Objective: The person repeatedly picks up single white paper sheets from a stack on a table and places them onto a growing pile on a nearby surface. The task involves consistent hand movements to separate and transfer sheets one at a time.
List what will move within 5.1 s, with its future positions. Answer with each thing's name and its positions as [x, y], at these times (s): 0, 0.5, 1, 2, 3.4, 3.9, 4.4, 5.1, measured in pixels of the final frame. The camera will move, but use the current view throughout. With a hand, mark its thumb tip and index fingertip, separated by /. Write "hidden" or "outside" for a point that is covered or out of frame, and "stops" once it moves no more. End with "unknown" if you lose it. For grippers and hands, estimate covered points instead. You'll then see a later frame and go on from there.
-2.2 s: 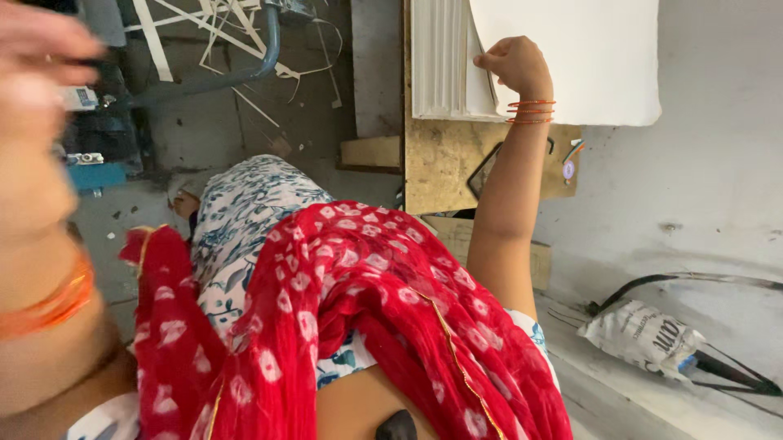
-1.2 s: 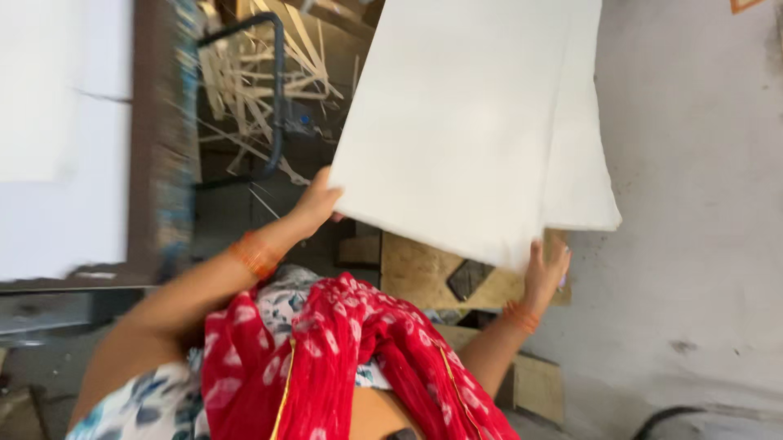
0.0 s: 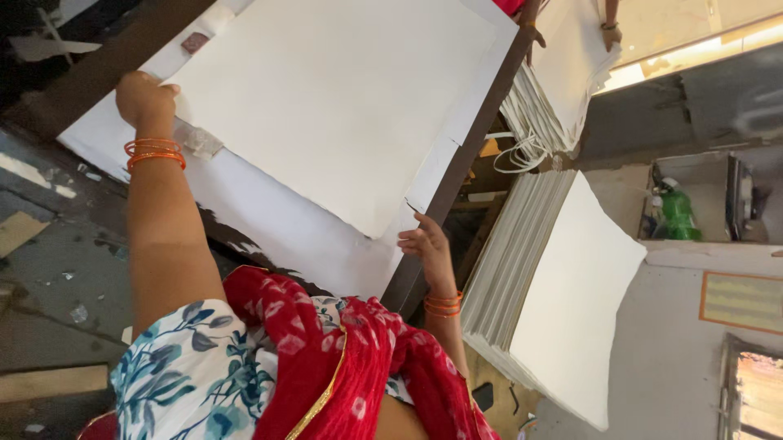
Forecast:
white paper sheet: [575, 293] [588, 331] [574, 335] [592, 302] [347, 114] hidden hidden hidden
white paper sheet: hidden hidden hidden hidden [575, 297] [598, 331] [586, 343] [598, 298]
right hand: [419, 231]/[417, 218] [506, 333]/[524, 339] [504, 307]/[509, 312] [515, 292]/[525, 291] [430, 240]/[429, 229] [524, 328]/[540, 333] [523, 314]/[523, 318] [509, 284]/[517, 285]

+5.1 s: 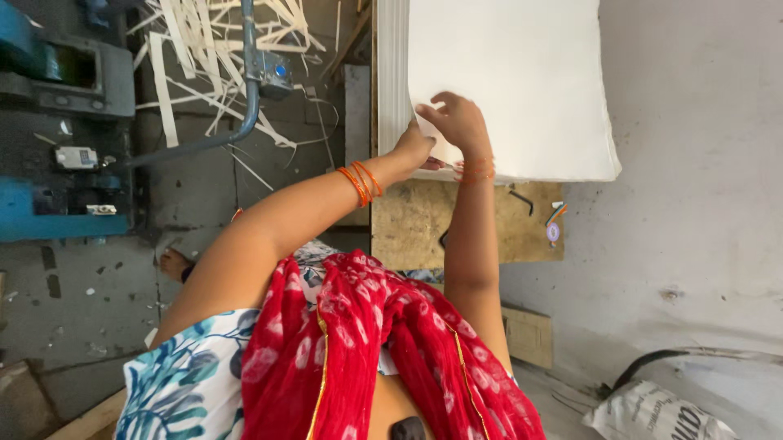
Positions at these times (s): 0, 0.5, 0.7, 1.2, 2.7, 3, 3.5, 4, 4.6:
white paper sheet: [511, 73] [411, 87] [356, 80] outside hidden hidden hidden hidden hidden
white paper sheet: hidden [525, 94] [525, 94] [525, 94] [510, 117] [502, 112] [489, 99] [484, 84] [471, 78]
left hand: [430, 143]/[430, 126] [282, 152]/[285, 138] [233, 112]/[239, 79] outside [16, 158]/outside [295, 162]/[301, 139] [386, 163]/[392, 154] [424, 142]/[425, 124] [426, 127]/[432, 119]
right hand: [421, 110]/[435, 105] [503, 216]/[505, 207] [461, 205]/[472, 186] [298, 93]/[294, 70] [434, 133]/[453, 129] [427, 121]/[439, 119] [420, 122]/[438, 127] [427, 106]/[432, 109] [424, 97]/[426, 99]

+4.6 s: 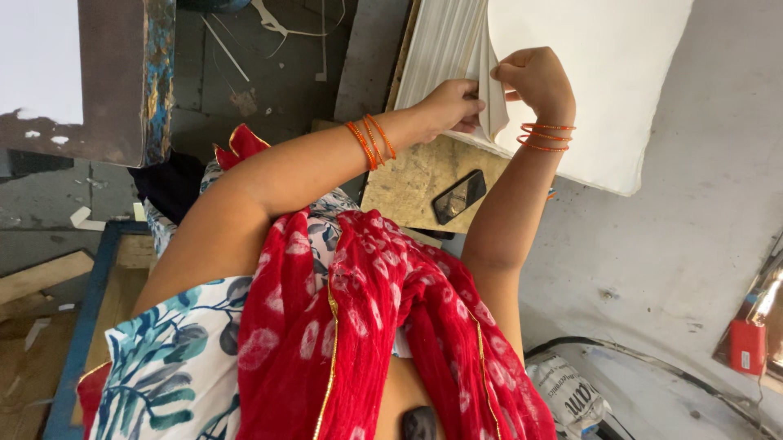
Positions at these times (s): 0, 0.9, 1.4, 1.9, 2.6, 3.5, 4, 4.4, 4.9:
white paper sheet: [590, 79] [587, 65] [580, 63] [469, 39] outside outside outside stops
white paper sheet: hidden hidden hidden [617, 86] [617, 86] [617, 86] [567, 110] [557, 132] [573, 115]
left hand: [484, 103]/[489, 95] [464, 103]/[477, 82] [479, 97]/[485, 90] [304, 91]/[316, 79] outside outside unknown
right hand: [498, 71]/[496, 73] [481, 70]/[490, 76] [513, 68]/[505, 75] [532, 224]/[531, 215] [483, 138]/[506, 109] [300, 38]/[300, 6] [490, 118]/[508, 127] [474, 121]/[489, 124] [467, 92]/[488, 88]

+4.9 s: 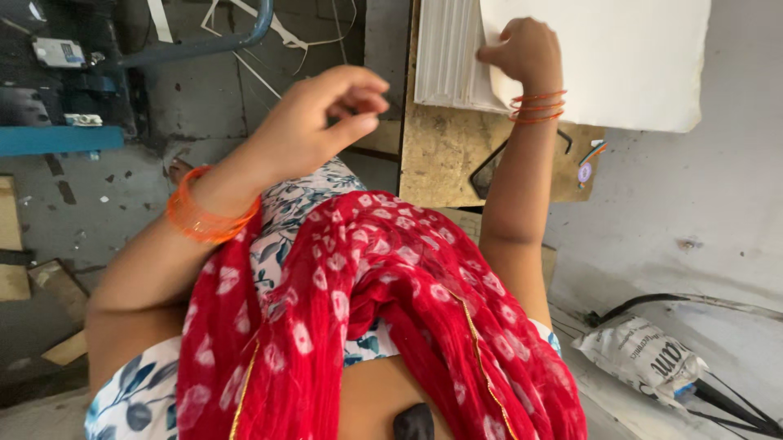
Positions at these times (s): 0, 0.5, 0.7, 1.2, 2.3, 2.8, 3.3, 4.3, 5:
white paper sheet: [599, 55] [600, 44] [582, 11] outside [473, 6] [466, 5] [489, 1] hidden outside
left hand: [373, 122]/[383, 89] [479, 75]/[479, 68] [477, 69]/[477, 42] [391, 61]/[399, 48] [305, 108]/[308, 88] [287, 112]/[281, 66] [303, 65]/[306, 17] unknown
right hand: [480, 56]/[503, 45] [478, 50]/[498, 39] [508, 29]/[506, 28] [586, 155]/[607, 154] [581, 146]/[567, 120] [547, 166]/[556, 142] [542, 181]/[553, 161] outside outside

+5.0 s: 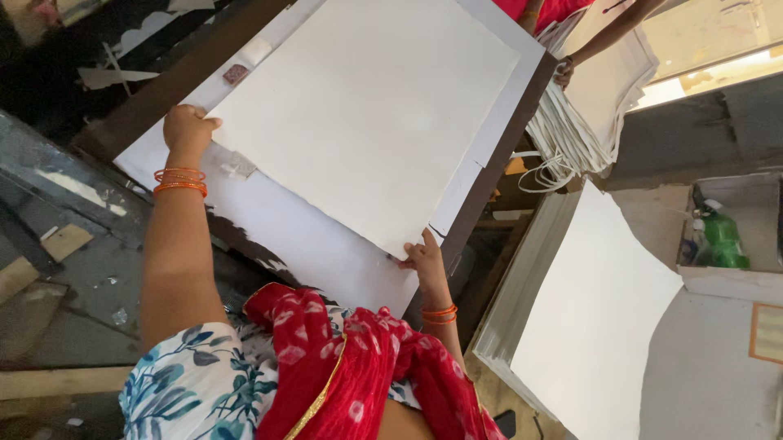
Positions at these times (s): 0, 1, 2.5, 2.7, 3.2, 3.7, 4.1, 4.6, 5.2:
white paper sheet: [373, 116] [367, 178] [367, 178] [367, 178] [367, 178] hidden hidden hidden hidden
white paper sheet: [593, 306] [601, 349] [586, 307] [589, 302] [602, 320] [598, 308] [596, 307] [594, 298] [586, 291]
left hand: [221, 121]/[206, 122] [345, 211]/[343, 192] [482, 286]/[482, 258] [490, 289]/[493, 265] [510, 303]/[513, 294] [499, 303]/[503, 290] [495, 305]/[492, 284] [505, 302]/[500, 279] [513, 297]/[509, 289]
right hand: [409, 241]/[416, 225] [556, 315]/[548, 321] [544, 311]/[569, 318] [542, 315]/[562, 317] [531, 331]/[536, 315] [531, 323]/[537, 306] [522, 323]/[535, 308] [520, 318]/[535, 303] [512, 317]/[526, 299]

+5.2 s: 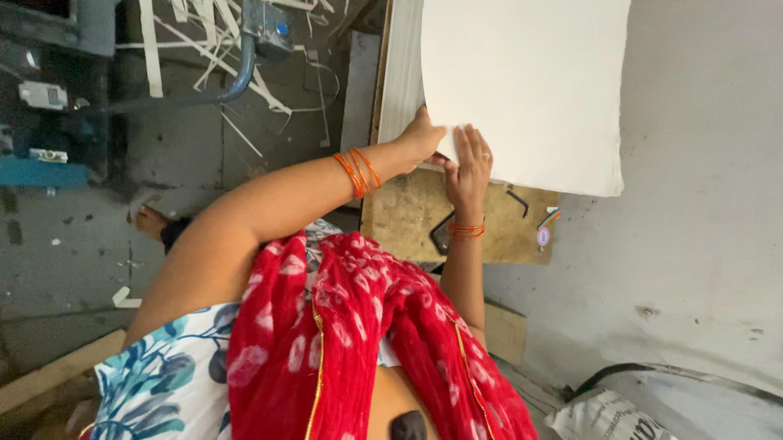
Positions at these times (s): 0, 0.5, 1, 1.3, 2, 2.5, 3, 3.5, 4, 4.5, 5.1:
white paper sheet: [526, 86] [478, 54] [618, 94] [430, 68] outside outside hidden hidden hidden hidden [32, 1]
white paper sheet: hidden hidden [517, 120] [544, 163] [474, 63] [474, 63] [492, 94] [562, 117] [559, 110] [554, 110] [562, 105]
left hand: [445, 124]/[442, 114] [333, 115]/[336, 93] [600, 61]/[640, 21] outside outside outside unknown
right hand: [441, 153]/[460, 122] [544, 210]/[546, 202] [453, 143]/[481, 128] [535, 169]/[515, 140] [269, 31]/outside [295, 57]/[316, 27] [355, 155]/[351, 102] [508, 166]/[515, 133] [445, 158]/[469, 122] [455, 152]/[467, 127] [458, 154]/[468, 127]

